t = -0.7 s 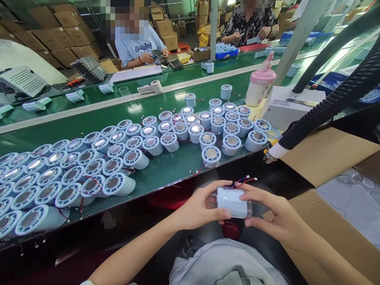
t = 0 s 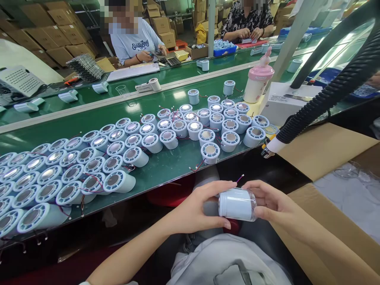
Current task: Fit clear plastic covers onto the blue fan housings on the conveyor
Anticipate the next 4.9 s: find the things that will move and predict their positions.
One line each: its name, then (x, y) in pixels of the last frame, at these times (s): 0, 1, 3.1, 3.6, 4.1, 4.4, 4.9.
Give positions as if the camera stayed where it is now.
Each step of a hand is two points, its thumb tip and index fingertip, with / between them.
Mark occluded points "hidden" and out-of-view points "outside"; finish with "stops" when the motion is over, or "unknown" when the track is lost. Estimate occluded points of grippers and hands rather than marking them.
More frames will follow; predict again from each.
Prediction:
light blue fan housing: (235, 204) (240, 210) hidden (185, 88) stops
light blue fan housing: (210, 153) (210, 153) (210, 153) (206, 152) (218, 167) (228, 201) (239, 196)
clear plastic cover: (246, 205) (252, 213) hidden hidden hidden hidden hidden
clear plastic cover: hidden hidden hidden hidden hidden (247, 183) (253, 199)
left hand: (236, 232)/(235, 184) (235, 240)/(244, 193) unknown
right hand: (250, 207)/(242, 192) (252, 192)/(246, 204) unknown

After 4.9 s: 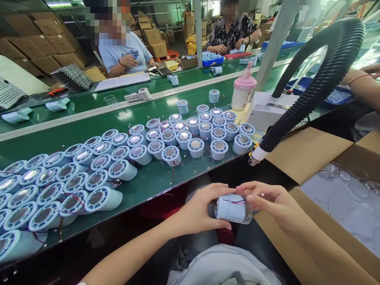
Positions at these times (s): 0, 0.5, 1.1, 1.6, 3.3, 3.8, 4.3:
light blue fan housing: (230, 208) (231, 210) (231, 212) (232, 216) (235, 176) (244, 189) (236, 191)
clear plastic cover: (242, 211) (245, 213) (243, 214) (245, 218) (248, 184) hidden hidden
left hand: (236, 236)/(236, 194) (233, 239)/(232, 189) (230, 243)/(232, 191) (227, 248)/(236, 199) (239, 169)/(237, 169) (255, 181)/(253, 182) (248, 180)/(245, 184)
right hand: (246, 198)/(251, 210) (246, 228)/(240, 202) (247, 216)/(239, 200) (245, 198)/(238, 212) (244, 193)/(244, 176) unknown

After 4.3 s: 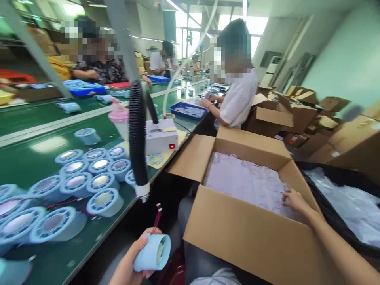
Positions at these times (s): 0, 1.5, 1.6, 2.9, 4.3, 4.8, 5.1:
light blue fan housing: (153, 253) outside outside outside hidden outside outside
light blue fan housing: (56, 225) (56, 225) (56, 225) (56, 225) (56, 225) (56, 225) outside
left hand: (156, 232)/(161, 233) outside/(136, 268) outside/(133, 274) outside unknown

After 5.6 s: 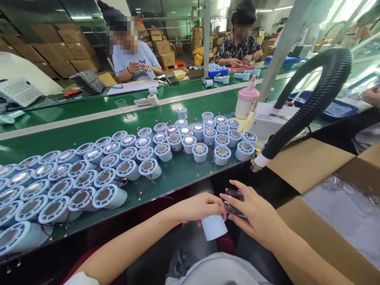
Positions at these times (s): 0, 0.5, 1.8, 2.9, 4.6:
light blue fan housing: (213, 225) (222, 208) (229, 219) (230, 220) hidden
clear plastic cover: (236, 203) (236, 213) (242, 221) (244, 222) hidden
left hand: (225, 210)/(226, 219) (232, 229)/(229, 197) (229, 250)/(233, 200) (228, 249)/(235, 204) unknown
right hand: (234, 214)/(221, 201) (232, 208)/(237, 219) (242, 225)/(238, 208) (238, 200)/(227, 228) unknown

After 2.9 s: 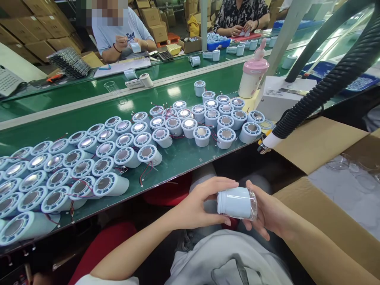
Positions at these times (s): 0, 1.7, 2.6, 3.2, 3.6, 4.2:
light blue fan housing: (235, 203) hidden (165, 90) stops
light blue fan housing: (150, 155) (150, 155) (197, 184) (222, 188) (229, 192) (232, 197)
clear plastic cover: hidden hidden (268, 194) (242, 193) (241, 196) (246, 199)

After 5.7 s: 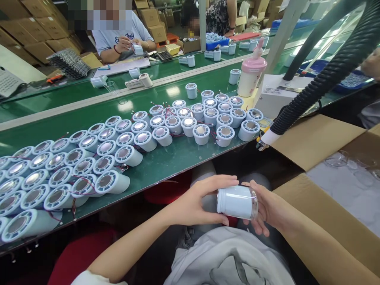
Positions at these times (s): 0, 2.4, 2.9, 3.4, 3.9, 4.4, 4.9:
light blue fan housing: (235, 202) hidden (158, 87) stops
light blue fan housing: (162, 135) (162, 135) (155, 141) (191, 187) (216, 185) (222, 186) (225, 189)

